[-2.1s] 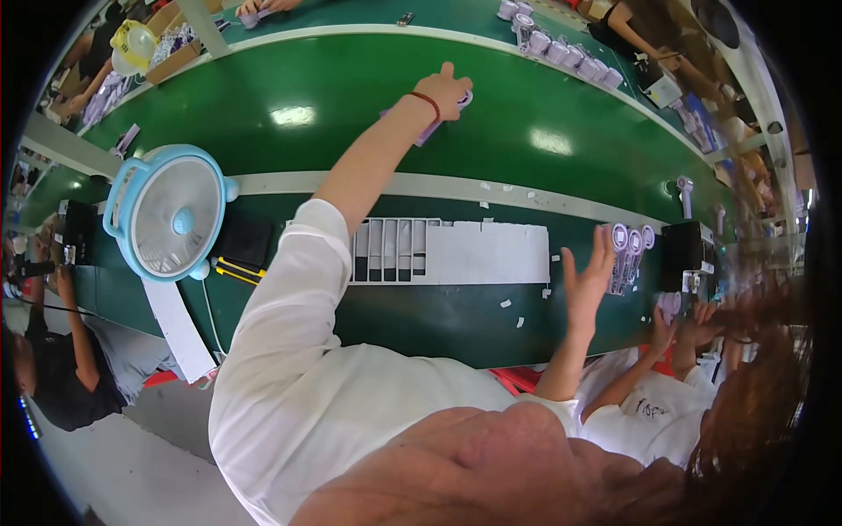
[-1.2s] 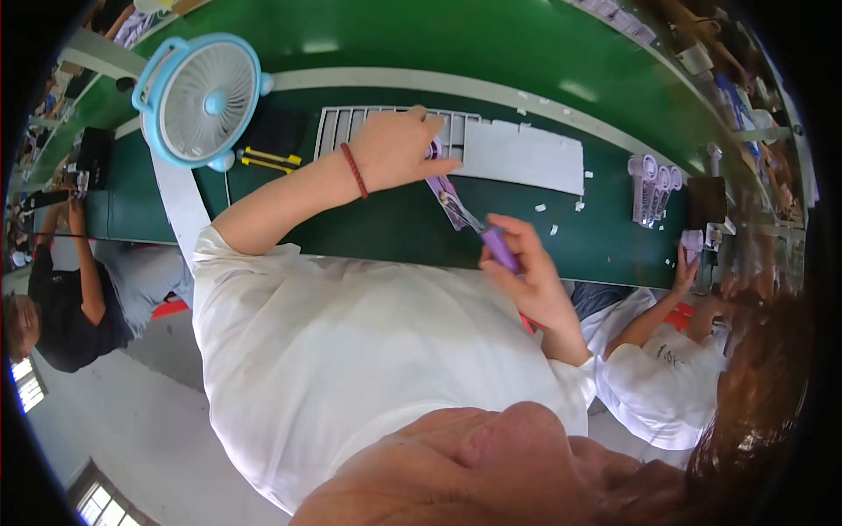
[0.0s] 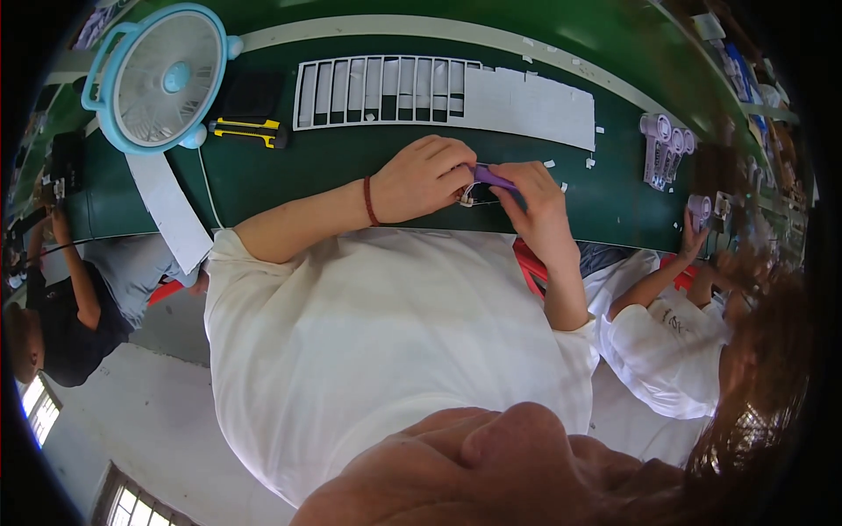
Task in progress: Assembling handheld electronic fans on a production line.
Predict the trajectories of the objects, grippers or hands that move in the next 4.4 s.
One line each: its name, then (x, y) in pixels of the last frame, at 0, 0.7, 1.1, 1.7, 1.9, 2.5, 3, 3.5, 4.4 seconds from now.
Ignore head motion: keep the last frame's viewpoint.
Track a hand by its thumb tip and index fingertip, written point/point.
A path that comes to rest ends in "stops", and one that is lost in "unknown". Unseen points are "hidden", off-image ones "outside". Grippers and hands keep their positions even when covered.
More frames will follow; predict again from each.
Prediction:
lilac handheld fan: (476, 181) (464, 168) (484, 173) (484, 173) (484, 173) (484, 173) (484, 173) (481, 166) (480, 161)
small black foam pad: hidden hidden hidden (490, 116) (511, 145) (493, 153) (529, 172) (508, 175) (507, 171)
left hand: (457, 191)/(470, 181) (453, 192)/(462, 163) (432, 150)/(440, 135) (431, 148)/(444, 130) (459, 204)/(482, 171) (476, 158)/(485, 150) (475, 151)/(496, 142) (452, 198)/(470, 191) (455, 199)/(467, 194)
right hand: (499, 191)/(496, 168) (506, 163)/(503, 150) (465, 128)/(460, 122) (495, 114)/(492, 112) (518, 144)/(517, 139) (502, 158)/(505, 148) (530, 177)/(537, 170) (503, 171)/(507, 168) (503, 175)/(510, 175)

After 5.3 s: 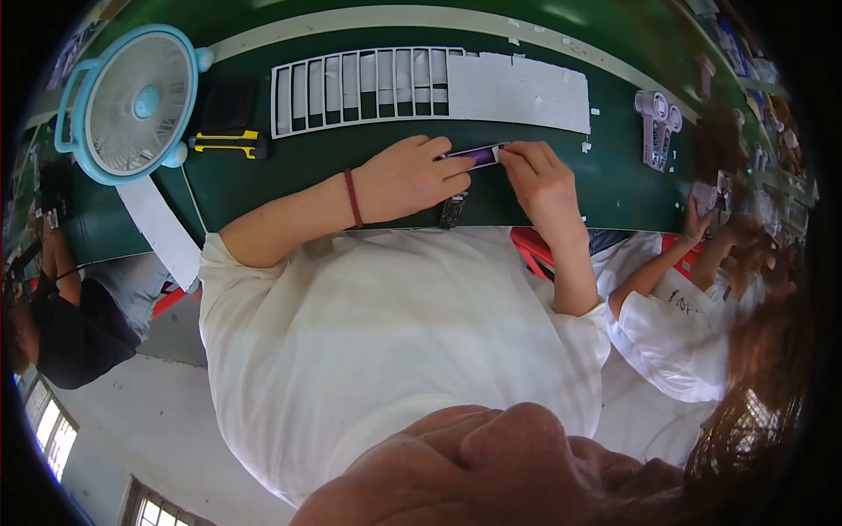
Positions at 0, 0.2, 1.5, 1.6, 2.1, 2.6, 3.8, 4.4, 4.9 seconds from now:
lilac handheld fan: (463, 160) (456, 157) (458, 163) (459, 163) (450, 159) (454, 162) (636, 99) (646, 114) (646, 114)
lilac handheld fan: hidden hidden hidden hidden hidden outside outside outside (446, 144)
left hand: (441, 187)/(453, 181) (438, 186)/(450, 180) (433, 166)/(441, 156) (433, 168)/(438, 158) (434, 169)/(442, 149) (430, 169)/(448, 156) outside outside (416, 182)/(480, 117)
right hand: (514, 169)/(506, 155) (508, 167)/(501, 157) (498, 183)/(487, 155) (496, 185)/(485, 158) (481, 176)/(470, 149) (462, 189)/(472, 152) (615, 87)/(648, 80) (559, 72)/(611, 45) (522, 159)/(528, 140)

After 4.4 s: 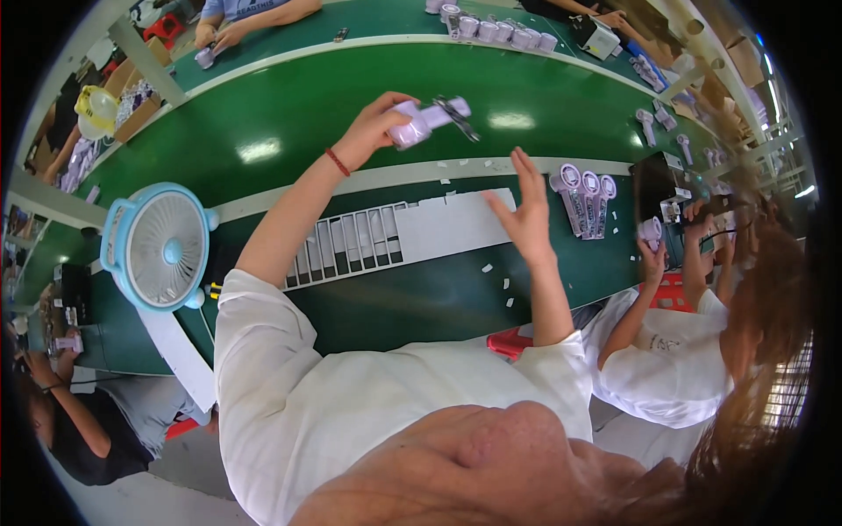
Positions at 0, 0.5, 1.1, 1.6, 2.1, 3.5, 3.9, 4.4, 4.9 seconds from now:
lilac handheld fan: (426, 121) (403, 286) (411, 289) (420, 291) (405, 291) (415, 279) stops
left hand: (408, 119)/(415, 104) (386, 319)/(422, 259) (401, 303)/(397, 296) (397, 310)/(406, 302) (394, 247)/(407, 233) (399, 315)/(403, 307) (401, 312)/(408, 303) (400, 308)/(407, 300) (394, 306)/(401, 299)
right hand: (486, 196)/(519, 153) (467, 282)/(467, 265) (431, 288)/(419, 273) (433, 296)/(428, 288) (410, 209)/(408, 206) (436, 268)/(437, 262) (447, 271)/(441, 264) (447, 268)/(442, 265) (446, 265)/(439, 258)

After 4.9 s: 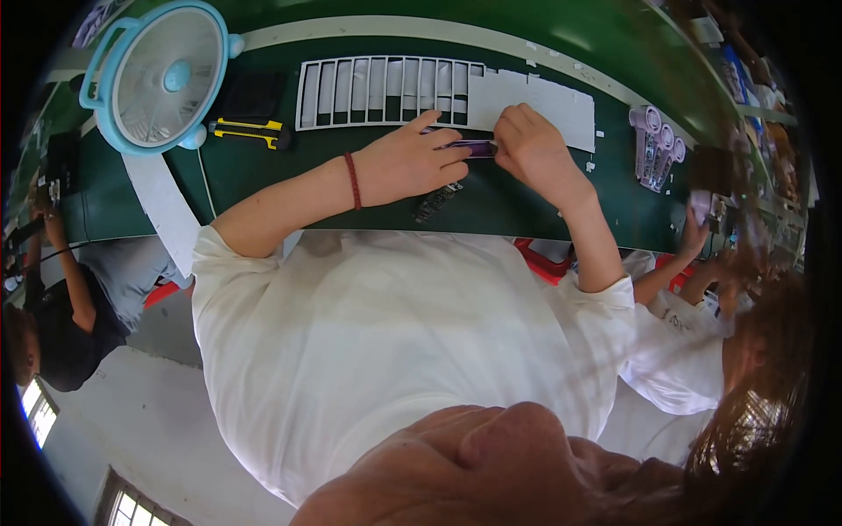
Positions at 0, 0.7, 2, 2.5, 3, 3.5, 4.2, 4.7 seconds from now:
lilac handheld fan: (470, 149) (468, 159) (460, 158) (493, 136) (625, 122) (632, 132) stops
lilac handheld fan: hidden hidden hidden outside outside (548, 10) (473, 158) (462, 155)
left hand: (440, 174)/(451, 168) (441, 164)/(449, 152) (435, 167)/(454, 153) (459, 122)/(472, 66) outside outside (422, 174)/(471, 139) (435, 175)/(449, 164)
right hand: (508, 147)/(505, 137) (497, 175)/(496, 147) (458, 194)/(475, 146) (485, 155)/(510, 111) (615, 128)/(642, 111) (513, 90)/(577, 49) (481, 251)/(478, 230) (486, 169)/(484, 149)

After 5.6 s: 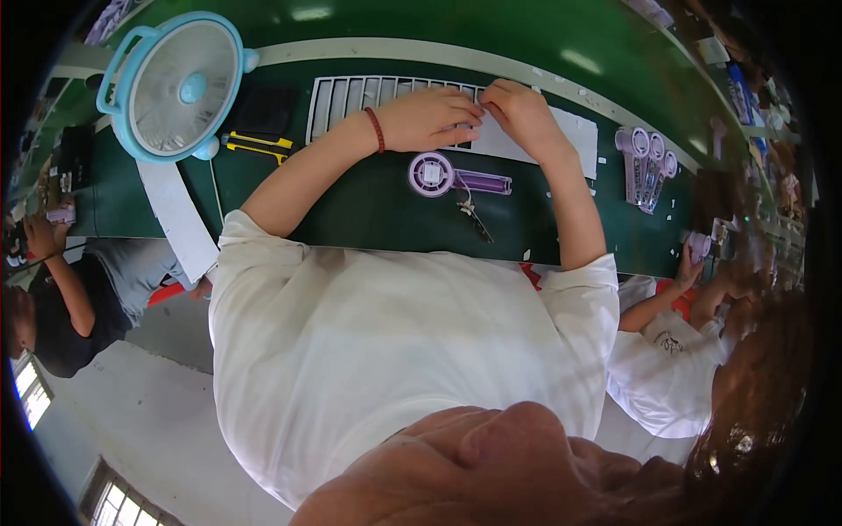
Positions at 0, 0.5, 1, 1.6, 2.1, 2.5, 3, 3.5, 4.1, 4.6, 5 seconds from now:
lilac handheld fan: (453, 178) (453, 178) (472, 172) (471, 172) (469, 171) (468, 172) (469, 175) (465, 182) (468, 180) (469, 187) (467, 187)
small black foam pad: hidden (496, 99) (505, 161) (493, 166) hidden hidden hidden hidden hidden hidden hidden
left hand: (471, 137)/(474, 124) (471, 131)/(471, 121) (443, 208)/(464, 191) (451, 199)/(463, 190) (452, 201)/(461, 193) (446, 200)/(454, 193) (458, 200)/(457, 179) (447, 206)/(453, 183) (438, 192)/(454, 182) stops
right hand: (488, 106)/(486, 103) (496, 91)/(493, 87) (502, 174)/(505, 171) (507, 171)/(505, 161) (505, 179)/(502, 173) (503, 175)/(506, 168) (491, 201)/(487, 173) (492, 189)/(484, 172) (497, 210)/(506, 190) (498, 208)/(500, 185) (498, 208)/(497, 185)

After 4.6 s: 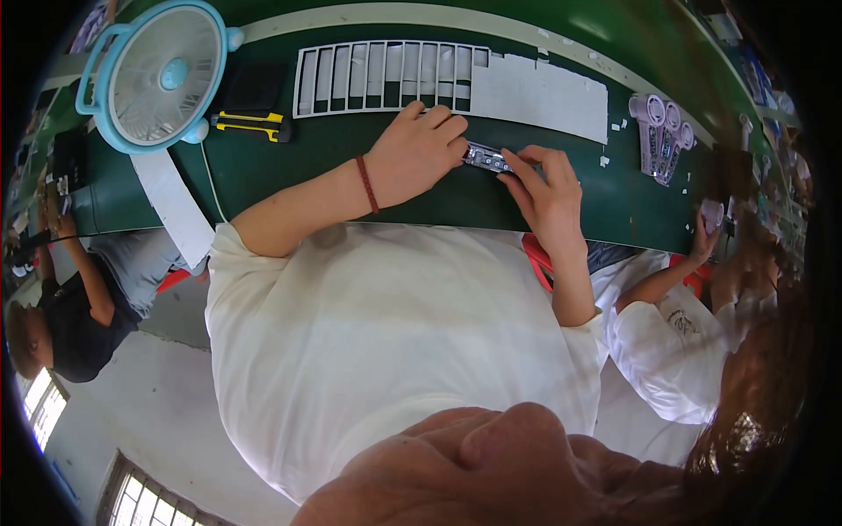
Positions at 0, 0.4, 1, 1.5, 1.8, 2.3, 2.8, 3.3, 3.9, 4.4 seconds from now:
lilac handheld fan: (476, 155) (474, 155) (471, 155) (464, 154) (464, 153) (461, 153) (602, 105) (625, 67) (658, 115) (670, 140)
lilac handheld fan: hidden hidden hidden hidden hidden hidden outside outside outside (551, 37)
left hand: (452, 159)/(452, 150) (451, 163)/(456, 147) (448, 160)/(457, 142) (447, 162)/(464, 134) (448, 162)/(466, 144) (462, 184)/(482, 124) (449, 129)/(463, 71) outside outside (481, 9)/(517, 9)
right hand: (507, 178)/(509, 153) (508, 178)/(506, 153) (501, 177)/(500, 150) (490, 173)/(486, 146) (486, 172)/(486, 141) (467, 187)/(483, 139) (574, 113)/(612, 84) (602, 75)/(636, 59) (640, 113)/(669, 101) (507, 79)/(554, 35)

